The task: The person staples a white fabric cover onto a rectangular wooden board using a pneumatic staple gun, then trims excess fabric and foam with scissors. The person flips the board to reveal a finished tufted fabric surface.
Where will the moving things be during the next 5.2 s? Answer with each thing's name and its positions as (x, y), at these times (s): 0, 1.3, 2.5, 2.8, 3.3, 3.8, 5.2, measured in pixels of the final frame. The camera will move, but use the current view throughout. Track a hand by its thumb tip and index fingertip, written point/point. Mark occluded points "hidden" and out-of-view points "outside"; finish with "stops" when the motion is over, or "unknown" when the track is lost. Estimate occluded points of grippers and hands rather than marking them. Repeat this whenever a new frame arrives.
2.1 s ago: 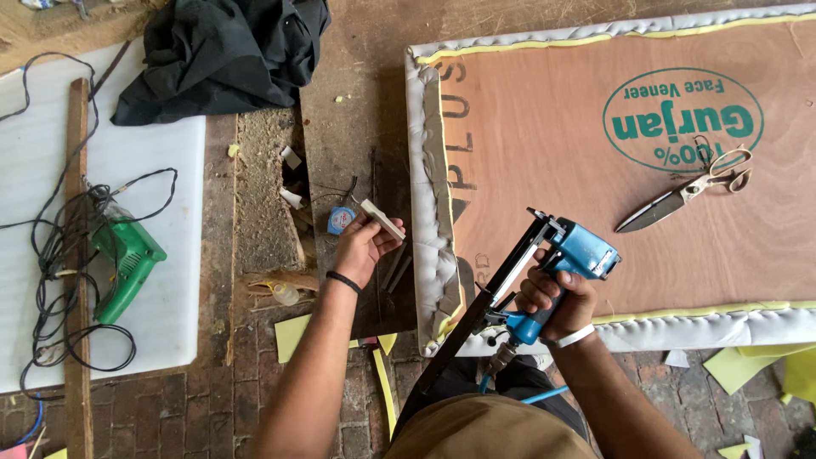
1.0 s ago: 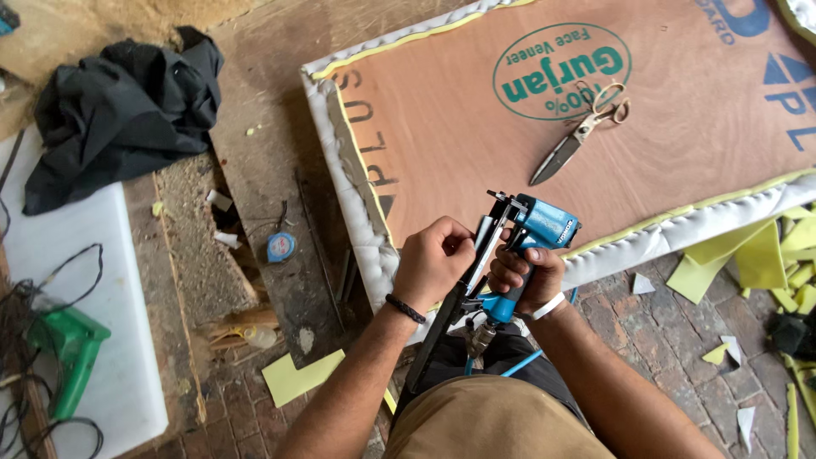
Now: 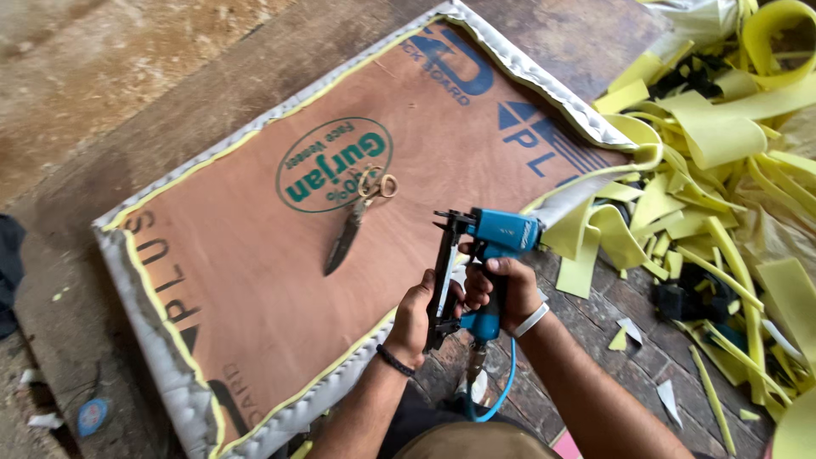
blue pneumatic staple gun: (485, 261) (511, 116) stops
small yellow foam offcut: hidden hidden hidden hidden hidden (639, 135) (563, 108)
left hand: (423, 269)/(456, 297) (617, 148)/(594, 159) (606, 161)/(599, 171) (595, 155)/(593, 163) (612, 154)/(603, 152) (606, 166)/(596, 168) (507, 155)/(499, 153)
right hand: (492, 265)/(461, 250) (577, 118)/(573, 115) (615, 156)/(618, 164) (620, 165)/(625, 171) (621, 166)/(622, 170) (620, 160)/(619, 163) (619, 155)/(612, 153)

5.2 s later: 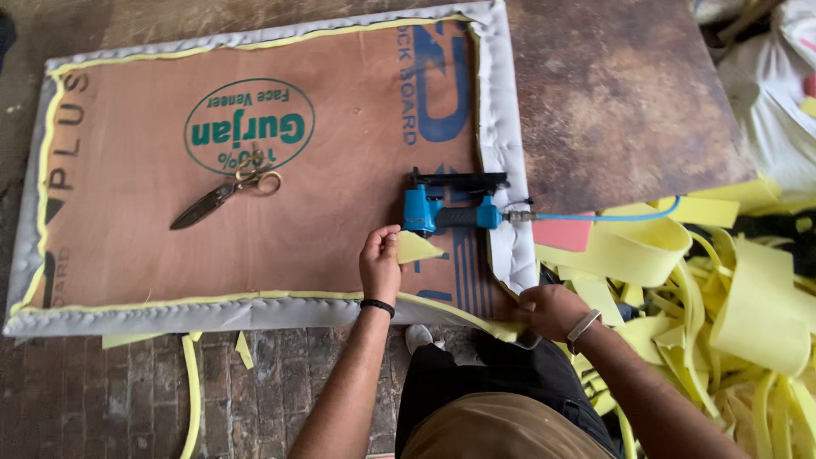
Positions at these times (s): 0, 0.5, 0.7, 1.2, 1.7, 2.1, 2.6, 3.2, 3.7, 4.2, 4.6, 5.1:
blue pneumatic staple gun: (451, 207) (466, 180) (445, 168) (444, 200) (444, 200) (444, 200) (444, 200) (429, 194) (425, 172) (516, 300) (501, 289) (506, 285)
small yellow foam offcut: (416, 247) (380, 205) stops
left hand: (393, 236)/(393, 227) (398, 278)/(379, 273) (464, 338)/(442, 335) (527, 332)/(516, 321) (519, 326)/(509, 317) (523, 322)/(511, 326) (511, 330)/(509, 295) (513, 311)/(502, 301) (515, 300)/(504, 297) (505, 304)/(492, 302) (499, 306)/(484, 302) (496, 311)/(480, 306)
right hand: (515, 313)/(521, 303) (483, 207)/(459, 181) (469, 185)/(443, 173) (505, 312)/(505, 291) (516, 348)/(540, 319) (517, 342)/(537, 309) (523, 322)/(535, 302) (457, 209)/(429, 182) (438, 180)/(418, 156) (520, 279)/(514, 275) (509, 268)/(499, 263) (514, 259)/(502, 257)

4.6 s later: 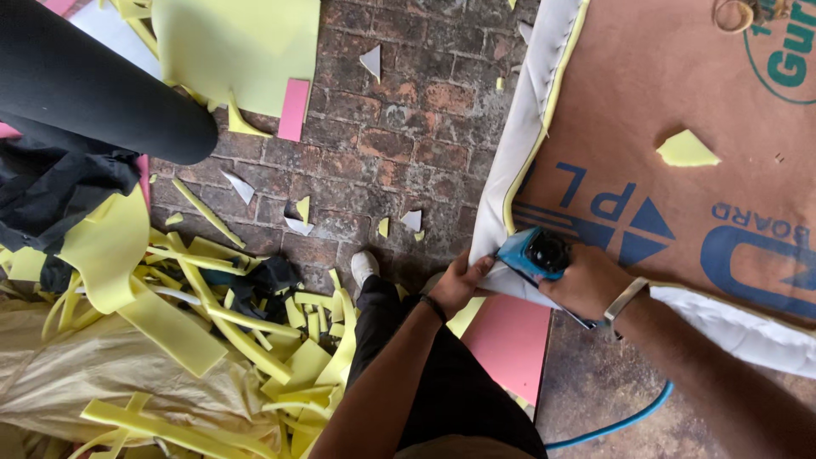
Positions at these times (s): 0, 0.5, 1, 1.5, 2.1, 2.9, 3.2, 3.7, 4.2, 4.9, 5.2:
blue pneumatic staple gun: (542, 259) (541, 267) (540, 277) (679, 215) (642, 208) (642, 208) (653, 212) (683, 207) (565, 132) (559, 170) (556, 187)
left hand: (489, 260)/(491, 247) (488, 253)/(489, 242) (467, 239)/(496, 247) (448, 213)/(491, 222) (463, 190)/(493, 205) (498, 199)/(499, 162) (515, 204)/(505, 159) (508, 195)/(496, 151) (511, 188)/(495, 140) (522, 197)/(497, 136) (523, 215)/(488, 147)
right hand: (543, 280)/(549, 272) (550, 290)/(553, 279) (546, 297)/(548, 287) (643, 241)/(691, 208) (467, 172)/(477, 203) (533, 196)/(539, 203) (620, 241)/(682, 215) (636, 230)/(666, 225) (558, 172)/(569, 180) (554, 198)/(577, 194) (555, 218)/(579, 214)

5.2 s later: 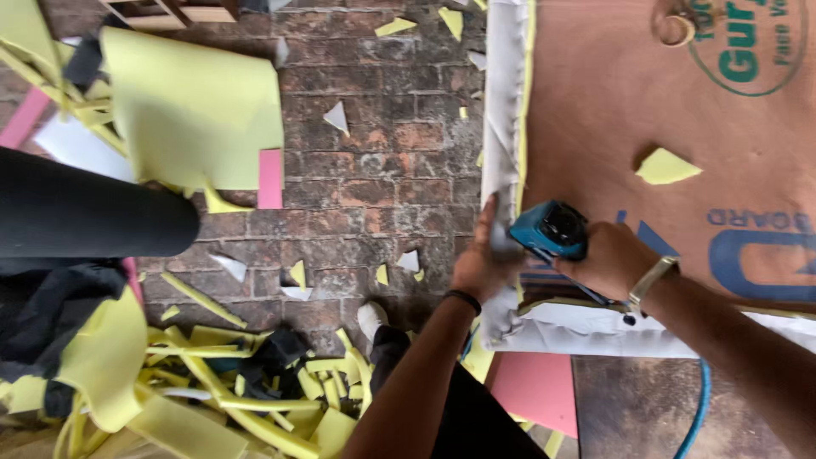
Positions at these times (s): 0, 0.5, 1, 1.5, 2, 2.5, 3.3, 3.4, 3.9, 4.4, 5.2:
blue pneumatic staple gun: (557, 238) (557, 246) (550, 264) (539, 305) (654, 297) (616, 220) (569, 125) (579, 117) (615, 314) outside outside
large metal scissors: (676, 18) (676, 18) (676, 18) (676, 18) (676, 18) (676, 18) (676, 18) (676, 18) outside (740, 140) (561, 316)
left hand: (524, 257)/(479, 196) (512, 280)/(502, 270) (525, 326)/(479, 260) (505, 341)/(466, 287) (487, 357)/(483, 320) (436, 242)/(436, 234) (468, 30)/(472, 35) (523, 8)/(531, 3) (658, 56)/(698, 26) (591, 182)/(608, 165) (494, 301)/(498, 304)
right hand: (557, 259)/(579, 251) (553, 284)/(571, 278) (562, 297)/(576, 287) (550, 320)/(544, 307) (622, 294)/(626, 294) (593, 228)/(596, 223) (531, 132)/(576, 109) (535, 123)/(581, 102) (586, 295)/(634, 323) (671, 444)/outside (453, 287)/(471, 299)

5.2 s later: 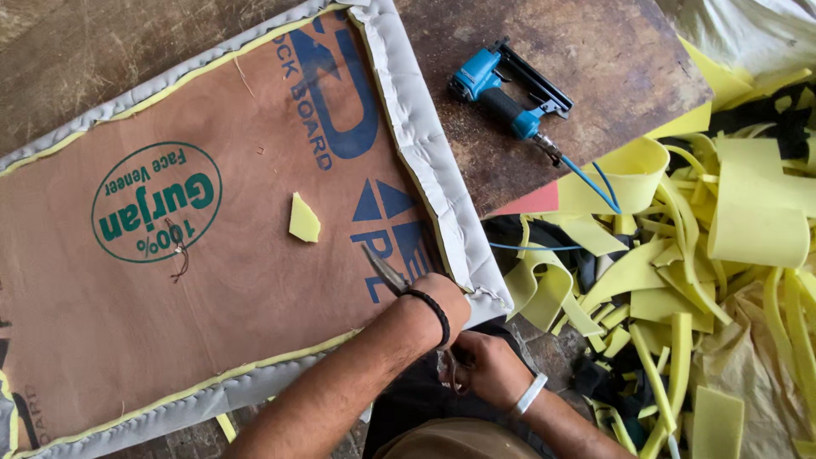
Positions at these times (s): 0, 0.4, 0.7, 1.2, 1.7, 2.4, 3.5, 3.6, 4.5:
large metal scissors: (421, 312) (497, 375) (496, 318) (504, 299) (499, 263) (495, 260) (481, 205) (473, 190) (458, 186)
strip of white foam-backed fabric: hidden (445, 247) (460, 255) (458, 257) (459, 251) (462, 253) (453, 250) (447, 246) (426, 254)
left hand: (440, 335)/(442, 322) (450, 247)/(434, 266) (469, 256)/(456, 275) (465, 263)/(453, 283) (469, 265)/(453, 285) (468, 275)/(462, 292) (459, 295)/(447, 315) (454, 298)/(442, 318) (424, 318)/(425, 339)
right hand: (446, 378)/(449, 349) (539, 422)/(516, 440) (535, 348)/(503, 373) (534, 324)/(520, 355) (534, 284)/(524, 317) (517, 285)/(518, 312) (504, 218)/(499, 252) (502, 207)/(493, 241) (473, 208)/(477, 236)

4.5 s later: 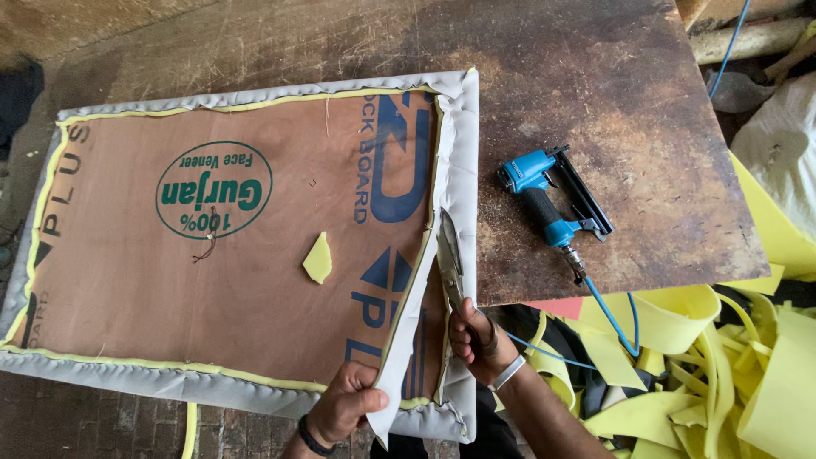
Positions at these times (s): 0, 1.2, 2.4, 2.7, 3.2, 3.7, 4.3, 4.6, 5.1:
large metal scissors: (454, 280) (437, 260) (459, 204) (460, 201) (454, 195) (470, 191) (472, 169) (463, 160) (459, 152)
strip of white foam-backed fabric: (405, 331) (362, 304) (349, 259) (320, 238) (356, 223) (363, 229) (361, 229) (357, 228) (357, 239)
left hand: (378, 393)/(372, 414) (310, 372)/(320, 383) (215, 302)/(243, 272) (225, 290)/(239, 267) (449, 137)/(431, 147) (457, 150)/(442, 164) (447, 154)/(441, 174) (442, 154)/(438, 176) (433, 166)/(432, 185)
right hand: (466, 303)/(463, 331) (453, 275)/(442, 299) (471, 219)/(467, 245) (485, 217)/(473, 243) (474, 207)/(462, 235) (482, 212)/(486, 239) (490, 184)/(492, 210) (479, 175)/(483, 200) (476, 168)/(483, 192)

